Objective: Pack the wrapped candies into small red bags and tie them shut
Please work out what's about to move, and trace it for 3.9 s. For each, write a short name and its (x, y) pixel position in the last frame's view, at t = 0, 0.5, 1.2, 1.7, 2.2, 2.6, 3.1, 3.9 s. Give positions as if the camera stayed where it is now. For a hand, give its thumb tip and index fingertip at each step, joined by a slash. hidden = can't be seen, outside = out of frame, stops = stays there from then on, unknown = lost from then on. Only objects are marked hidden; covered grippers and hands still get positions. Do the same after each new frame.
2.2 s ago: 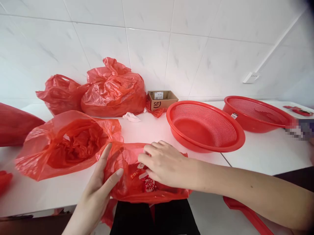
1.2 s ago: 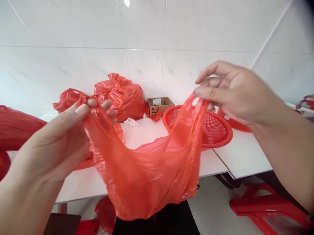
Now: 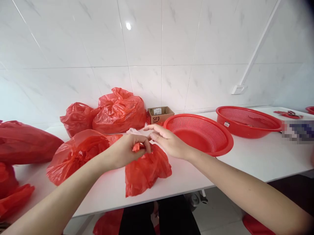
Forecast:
small red plastic bag: (146, 168) (149, 166) (156, 176) (149, 162) (146, 174) (144, 166) (148, 164) (132, 181)
left hand: (144, 151)/(148, 154) (139, 149)/(146, 145) (157, 150)/(154, 159) (151, 149)/(151, 147) (142, 148)/(144, 146) (148, 150)/(149, 150) (142, 145)/(141, 147) (121, 138)/(122, 142)
right hand: (150, 134)/(143, 132) (152, 133)/(154, 140) (140, 141)/(144, 144) (153, 148)/(151, 143) (150, 158)/(149, 154) (152, 152)/(150, 153) (159, 154)/(157, 155) (145, 169)/(142, 158)

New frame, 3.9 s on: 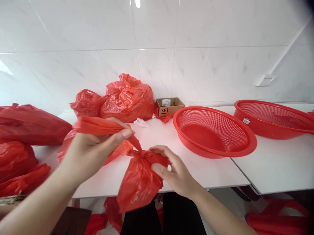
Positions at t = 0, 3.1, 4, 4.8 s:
red plastic basket with sticker: (274, 119) (179, 87) (198, 122) (201, 122)
large open red bag of bags: (83, 140) (83, 140) (84, 148) (57, 153)
left hand: (129, 129)/(129, 133) (147, 176)/(146, 172) (107, 144)/(113, 140) (79, 134)/(88, 135)
right hand: (154, 164)/(150, 152) (211, 129)/(192, 128) (183, 133)/(177, 123) (108, 167)/(113, 149)

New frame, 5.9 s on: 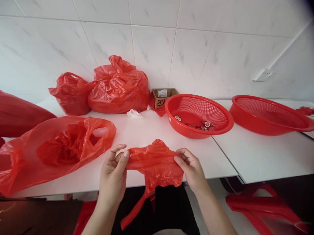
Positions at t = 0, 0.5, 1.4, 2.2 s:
small red plastic bag: (156, 164) (158, 165) (156, 165) (153, 155)
left hand: (130, 151)/(127, 147) (163, 189)/(156, 169) (121, 157)/(128, 157) (142, 159)/(134, 143)
right hand: (171, 156)/(172, 158) (173, 146)/(173, 144) (184, 149)/(183, 148) (177, 161)/(171, 151)

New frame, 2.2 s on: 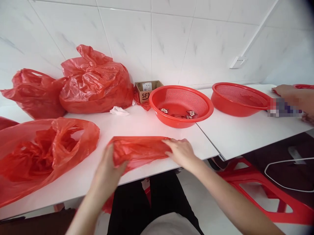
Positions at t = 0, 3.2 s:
small red plastic bag: (141, 150) (139, 159)
right hand: (165, 153)/(158, 143) (136, 154)/(132, 147)

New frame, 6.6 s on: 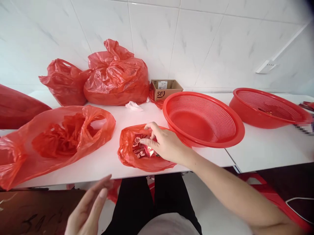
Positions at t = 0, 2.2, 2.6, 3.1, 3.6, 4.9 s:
small red plastic bag: (145, 150) (138, 119) (168, 131) (156, 129) (143, 105) (146, 113)
right hand: (140, 143)/(144, 132) (195, 93)/(193, 93) (172, 98)/(170, 107) (155, 130)/(162, 114) (210, 45)/(202, 56) (151, 89)/(142, 85)

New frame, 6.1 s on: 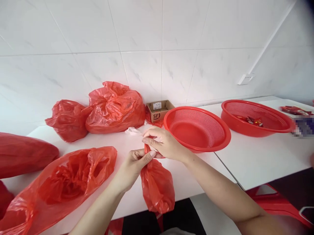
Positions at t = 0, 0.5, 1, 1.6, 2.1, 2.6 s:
small red plastic bag: (157, 184) (146, 167) (150, 169) (153, 172) (155, 174) (152, 170)
left hand: (156, 152)/(157, 164) (149, 153)/(150, 151) (152, 162)/(148, 161) (148, 161)/(151, 155) (149, 159)/(153, 157) (149, 154)/(153, 158)
right hand: (143, 140)/(142, 143) (160, 150)/(159, 146) (156, 162)/(155, 158) (155, 160)/(154, 160) (165, 166)/(166, 167) (152, 163)/(149, 165)

